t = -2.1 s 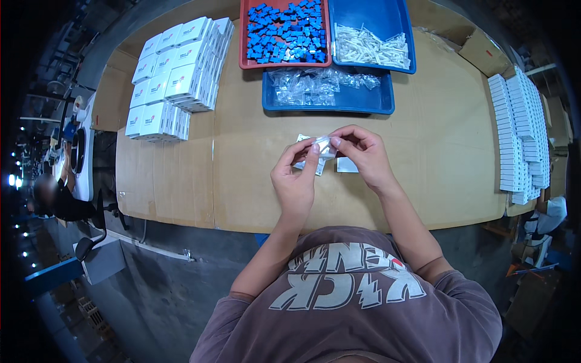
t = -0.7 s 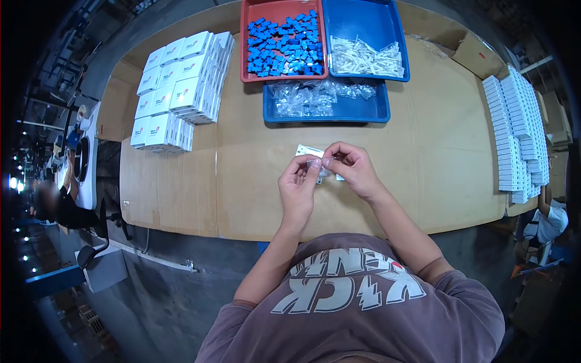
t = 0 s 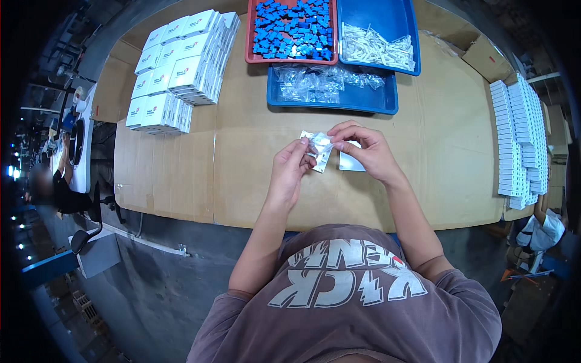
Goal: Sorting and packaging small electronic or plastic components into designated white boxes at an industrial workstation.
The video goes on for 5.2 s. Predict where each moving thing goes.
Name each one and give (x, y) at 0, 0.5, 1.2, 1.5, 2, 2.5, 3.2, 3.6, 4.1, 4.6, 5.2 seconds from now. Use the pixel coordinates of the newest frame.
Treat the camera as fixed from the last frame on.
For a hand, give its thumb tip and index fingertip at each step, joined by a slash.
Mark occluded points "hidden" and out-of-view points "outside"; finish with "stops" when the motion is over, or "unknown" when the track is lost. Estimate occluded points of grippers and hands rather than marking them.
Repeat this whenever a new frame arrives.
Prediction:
small clear bag of white parts: (321, 145) (329, 147) (324, 146) (324, 145) (318, 147) (313, 157) (310, 156) (319, 159) stops
small blue connector: hidden hidden hidden hidden hidden hidden hidden hidden hidden outside (360, 42)
left hand: (302, 140)/(315, 143) (317, 147)/(315, 140) (315, 154)/(313, 141) (314, 149)/(315, 141) (306, 146)/(308, 137) (303, 157)/(303, 152) (302, 168)/(303, 153) (311, 177)/(309, 154) (320, 175)/(304, 136) stops
right hand: (338, 146)/(334, 142) (337, 154)/(335, 146) (335, 149)/(329, 133) (334, 148)/(328, 136) (330, 145)/(325, 136) (325, 158)/(324, 153) (322, 164)/(324, 160) (333, 112)/(331, 108) (274, 4)/(283, 0) outside (389, 44)/(368, 35)

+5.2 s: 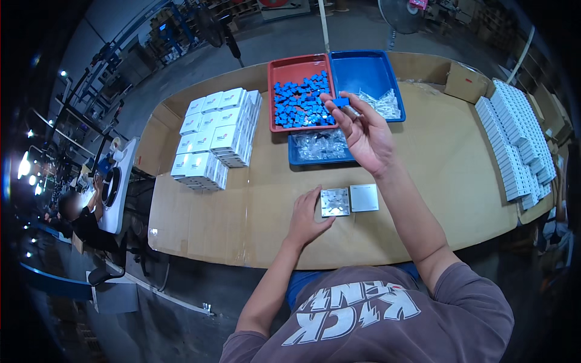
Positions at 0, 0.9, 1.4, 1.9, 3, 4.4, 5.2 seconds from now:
small clear bag of white parts: (335, 203) (335, 203) hidden hidden (330, 217) (331, 235) (341, 240)
white square plastic box base: (335, 202) (331, 223) (330, 220) (330, 223) (332, 217) (332, 240) (343, 246)
white square lid with logo: (364, 198) (364, 198) (364, 198) (364, 198) (363, 198) (368, 217) (345, 233)
small blue connector: (340, 103) (326, 215) (324, 210) (325, 210) (329, 204) (349, 244) (359, 251)
left hand: (333, 218)/(320, 188) (338, 237)/(316, 209) (336, 233)/(315, 206) (336, 236)/(318, 209) (333, 234)/(319, 214) (307, 232)/(336, 223) (318, 234)/(345, 228)
right hand: (358, 98)/(344, 96) (329, 220)/(328, 209) (328, 214)/(324, 205) (329, 217)/(327, 210) (369, 213)/(368, 193) (373, 215)/(362, 191) (349, 236)/(334, 225)

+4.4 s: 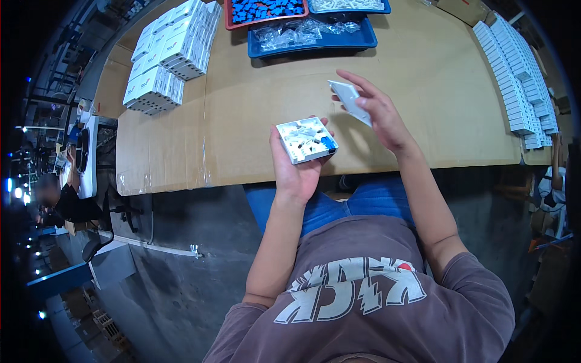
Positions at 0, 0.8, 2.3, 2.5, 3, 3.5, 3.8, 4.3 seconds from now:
small clear bag of white parts: (306, 137) (319, 142) (323, 157) (324, 156) hidden hidden hidden hidden
white square plastic box base: (307, 140) (321, 147) (326, 161) (327, 161) (311, 160) (335, 148) (337, 144) (316, 138)
white square lid with logo: (350, 102) (319, 120) (318, 144) (319, 143) (318, 156) (340, 153) (342, 153) (323, 145)
small blue connector: (329, 143) (342, 152) (344, 166) (344, 167) hidden hidden hidden hidden
left hand: (273, 129)/(310, 117) (286, 131)/(321, 122) (300, 141)/(328, 137) (303, 141)/(331, 138) (287, 135)/(319, 128) (331, 150)/(330, 135) (335, 161)/(328, 141) (313, 152)/(311, 138)
right hand: (357, 99)/(340, 75) (324, 122)/(304, 114) (312, 143)/(317, 158) (312, 142)/(323, 161) (319, 173)/(299, 134) (356, 134)/(346, 110) (357, 143)/(349, 129) (343, 139)/(339, 122)

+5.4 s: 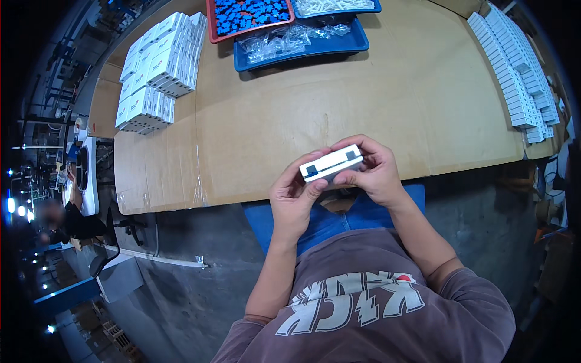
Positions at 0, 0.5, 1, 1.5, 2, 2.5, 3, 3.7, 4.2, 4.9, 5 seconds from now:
white square plastic box base: (330, 162) (331, 172) (338, 163) (331, 173) (322, 155) (326, 161) (320, 146) (362, 163) (503, 113) (550, 106) (529, 87)
white square lid with logo: (334, 172) (334, 182) (340, 174) (334, 178) (325, 165) (330, 171) (345, 166) (363, 161) (505, 110) (549, 106) (528, 86)
left hand: (329, 181)/(317, 152) (331, 190)/(321, 164) (337, 179)/(315, 148) (328, 185)/(322, 164) (324, 172)/(313, 156) (295, 162)/(311, 151) (324, 166)/(304, 149) (311, 191)/(305, 176) (361, 158)/(360, 150) (374, 152)/(374, 143) (368, 152)/(368, 143)
right hand: (335, 181)/(336, 145) (339, 190)/(336, 163) (345, 176)/(344, 150) (343, 182)/(338, 162) (338, 166)/(336, 146) (341, 169)/(336, 148) (340, 163)/(345, 119) (369, 153)/(353, 140) (520, 124)/(513, 116) (540, 97)/(544, 109) (529, 79)/(534, 92)

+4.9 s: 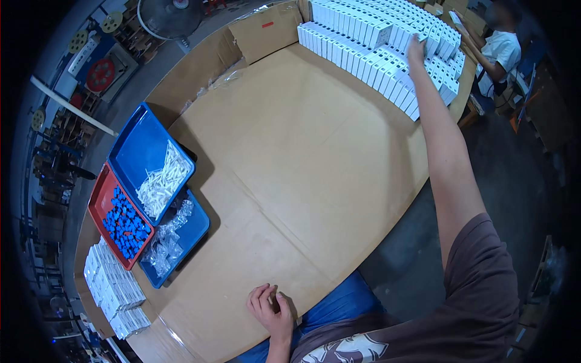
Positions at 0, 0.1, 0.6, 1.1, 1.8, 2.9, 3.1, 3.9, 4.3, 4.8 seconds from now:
white square plastic box base: (421, 42) (387, 49) (401, 50) hidden hidden hidden hidden hidden hidden hidden
white square lid with logo: (420, 42) (386, 49) (400, 50) hidden hidden hidden hidden hidden hidden hidden
left hand: (272, 300)/(266, 294) (267, 303)/(262, 298) (269, 300)/(265, 295) (265, 297)/(260, 294) (183, 350)/(176, 348) (193, 358)/(183, 353) stops
right hand: (405, 47)/(418, 51) (382, 41)/(396, 46) (394, 42)/(401, 47) (352, 151)/(347, 136) (219, 253)/(211, 247) (81, 261)/(82, 252) (85, 265)/(84, 255) (96, 267)/(96, 266) (97, 257)/(98, 256) (92, 260)/(94, 256)

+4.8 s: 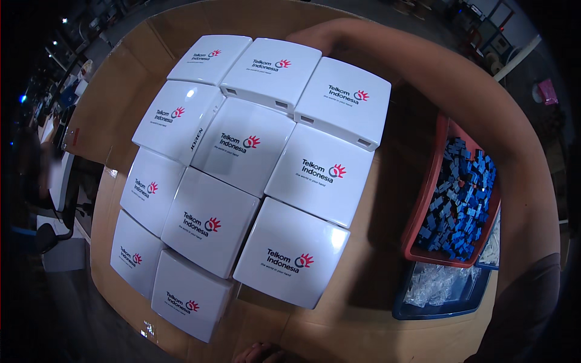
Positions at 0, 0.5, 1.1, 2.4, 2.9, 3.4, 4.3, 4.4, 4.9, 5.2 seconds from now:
white square plastic box with logo: hidden (301, 47) (533, 217) outside outside outside outside outside outside outside
right hand: (285, 69)/(282, 66) (308, 66)/(306, 51) (532, 238)/(553, 171) outside outside outside outside outside outside outside

